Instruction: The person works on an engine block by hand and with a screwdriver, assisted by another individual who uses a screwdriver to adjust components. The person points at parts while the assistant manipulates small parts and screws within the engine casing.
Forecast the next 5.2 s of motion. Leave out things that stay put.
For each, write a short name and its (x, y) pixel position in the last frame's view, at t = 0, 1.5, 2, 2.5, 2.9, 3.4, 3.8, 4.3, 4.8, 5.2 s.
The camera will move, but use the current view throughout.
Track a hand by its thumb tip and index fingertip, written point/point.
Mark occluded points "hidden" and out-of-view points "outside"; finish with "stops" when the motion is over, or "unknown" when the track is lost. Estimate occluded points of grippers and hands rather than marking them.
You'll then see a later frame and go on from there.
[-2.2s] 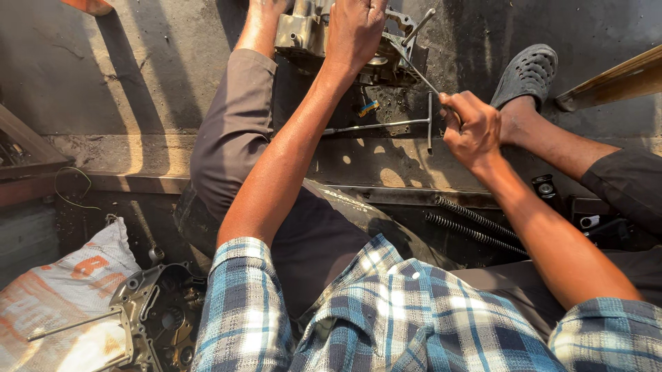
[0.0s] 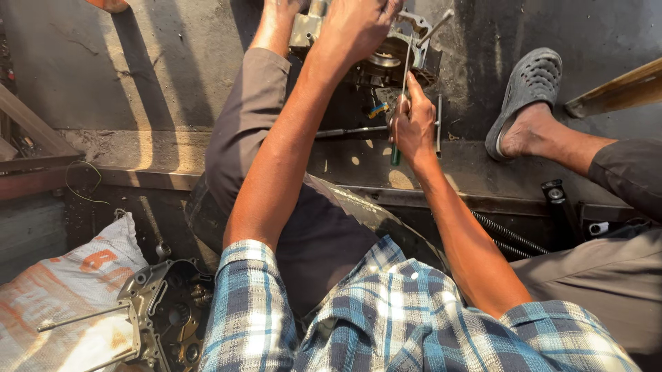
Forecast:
green-handled screwdriver: (401, 103) (409, 108) (410, 114) (410, 115) (412, 115) (408, 114) (406, 112) (411, 112) (407, 112) (404, 112)
metal engine block with studs: (366, 43) (378, 57) stops
left hand: outside (423, 5)/(411, 3) (424, 11)/(400, 20) (425, 12)/(404, 19) (427, 17)/(393, 33) (430, 15)/(398, 27) (432, 15)/(398, 32) (427, 9)/(406, 12) (425, 11)/(395, 28) (424, 11)/(390, 30)
right hand: (401, 97)/(406, 68) (411, 91)/(421, 59) (411, 100)/(413, 59) (408, 92)/(413, 58) (414, 97)/(416, 60) (407, 90)/(407, 61) (405, 94)/(404, 66) (409, 92)/(411, 59) (407, 93)/(406, 66) (399, 92)/(397, 67)

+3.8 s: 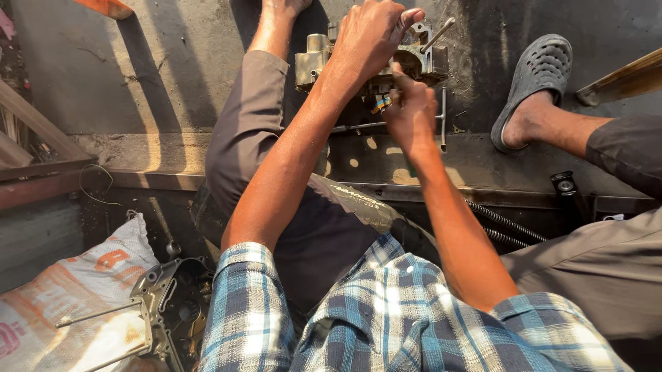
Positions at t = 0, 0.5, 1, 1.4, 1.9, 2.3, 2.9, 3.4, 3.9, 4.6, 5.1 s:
green-handled screwdriver: (401, 112) (406, 111) (402, 111) (399, 112) (393, 114) (391, 113) (410, 107) (405, 109) (388, 115) (407, 111) (409, 112)
left hand: (421, 13)/(388, 32) (415, 7)/(395, 12) (414, 10)/(385, 27) (413, 10)/(380, 31) (414, 8)/(380, 28) (414, 8)/(381, 25) (413, 11)/(377, 30) (413, 11)/(385, 28) (417, 17)/(396, 33) (426, 33)/(443, 9) (444, 33)/(449, 18)
right hand: (399, 93)/(396, 65) (403, 91)/(404, 58) (401, 92)/(399, 65) (393, 92)/(390, 66) (392, 89)/(387, 59) (392, 92)/(389, 61) (405, 87)/(399, 56) (397, 80)/(384, 63) (392, 94)/(379, 73) (409, 88)/(412, 62) (401, 90)/(402, 65)

